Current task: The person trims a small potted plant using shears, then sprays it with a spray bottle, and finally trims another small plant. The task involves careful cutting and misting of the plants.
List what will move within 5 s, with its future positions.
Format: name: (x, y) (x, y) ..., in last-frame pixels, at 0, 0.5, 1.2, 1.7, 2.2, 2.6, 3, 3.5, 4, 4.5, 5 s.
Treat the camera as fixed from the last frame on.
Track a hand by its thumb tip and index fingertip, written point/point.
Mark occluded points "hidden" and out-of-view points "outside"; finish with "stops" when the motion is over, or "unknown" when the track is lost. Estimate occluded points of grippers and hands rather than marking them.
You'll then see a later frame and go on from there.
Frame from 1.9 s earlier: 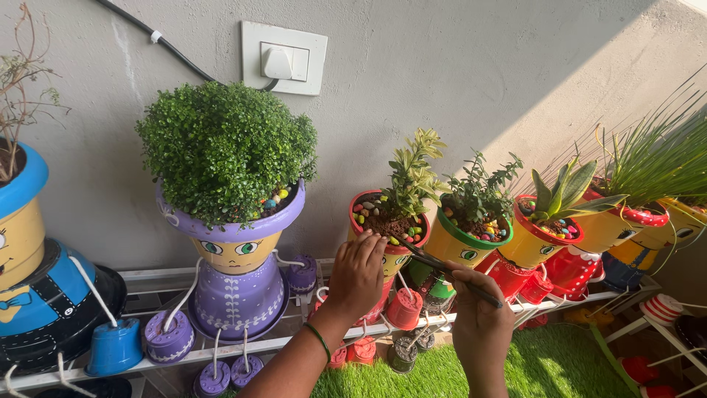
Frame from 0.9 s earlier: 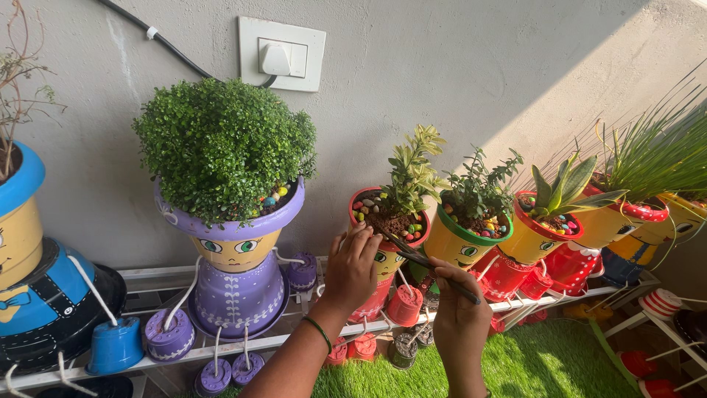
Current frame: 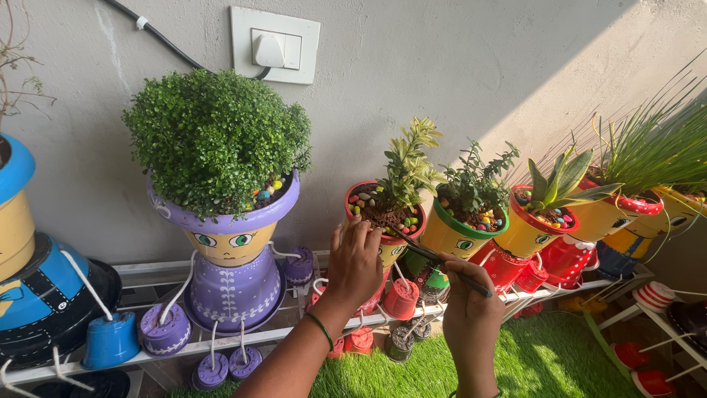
slim black trimming shears: (440, 261) (443, 264) (442, 267) (435, 264) (439, 258) (435, 250) (436, 246) (437, 256) (433, 255) (430, 259) (429, 252)
left hand: (375, 252)/(377, 229) (389, 257)/(391, 232) (388, 258)/(390, 234) (388, 258)/(390, 232) (389, 258)/(391, 233) (390, 258)/(390, 232) (386, 258)/(390, 233) (371, 250)/(376, 226) stops
right hand: (453, 271)/(451, 266) (453, 273)/(451, 268) (450, 276)/(449, 272) (442, 273)/(440, 268) (446, 265)/(444, 261) (442, 256)/(441, 253) (443, 250)/(442, 248) (445, 264)/(444, 260) (440, 260)/(438, 256) stops

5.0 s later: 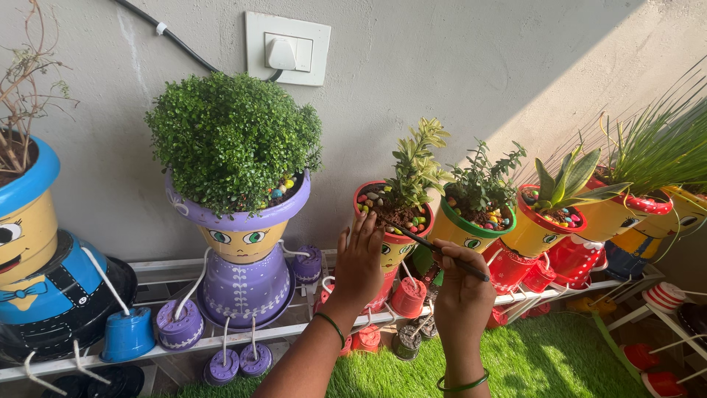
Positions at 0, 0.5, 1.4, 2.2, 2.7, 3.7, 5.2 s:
slim black trimming shears: (437, 250) (421, 240) (438, 250) (454, 251) (451, 248) (441, 235) (445, 235)
left hand: (377, 250)/(380, 227) (375, 246)/(380, 231) (378, 246)/(381, 231) (378, 249)/(382, 230) (400, 263)/(408, 231) (404, 259)/(409, 231) (395, 262)/(413, 230)
right hand: (446, 256)/(444, 250) (431, 246)/(428, 244) (447, 255)/(445, 253) (462, 254)/(461, 252) (460, 252)/(459, 249) (446, 237)/(444, 235) (450, 238)/(448, 236)

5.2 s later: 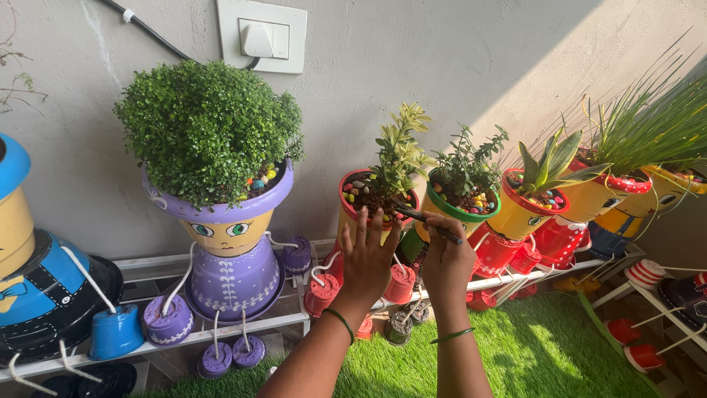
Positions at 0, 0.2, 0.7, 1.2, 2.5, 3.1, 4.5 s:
slim black trimming shears: (429, 222) (431, 222) (429, 219) (429, 221) (439, 237) (415, 232) (438, 238)
left hand: (382, 251)/(398, 218) (382, 250)/(398, 219) (382, 252)/(397, 221) (382, 252)/(397, 221) (367, 249)/(379, 225) (365, 244)/(371, 222) (377, 249)/(380, 222)
right hand: (433, 224)/(432, 223) (438, 225)/(435, 223) (435, 221)/(434, 218) (436, 223)/(436, 220) (444, 239)/(444, 237) (425, 237)/(425, 233) (444, 239)/(441, 236)

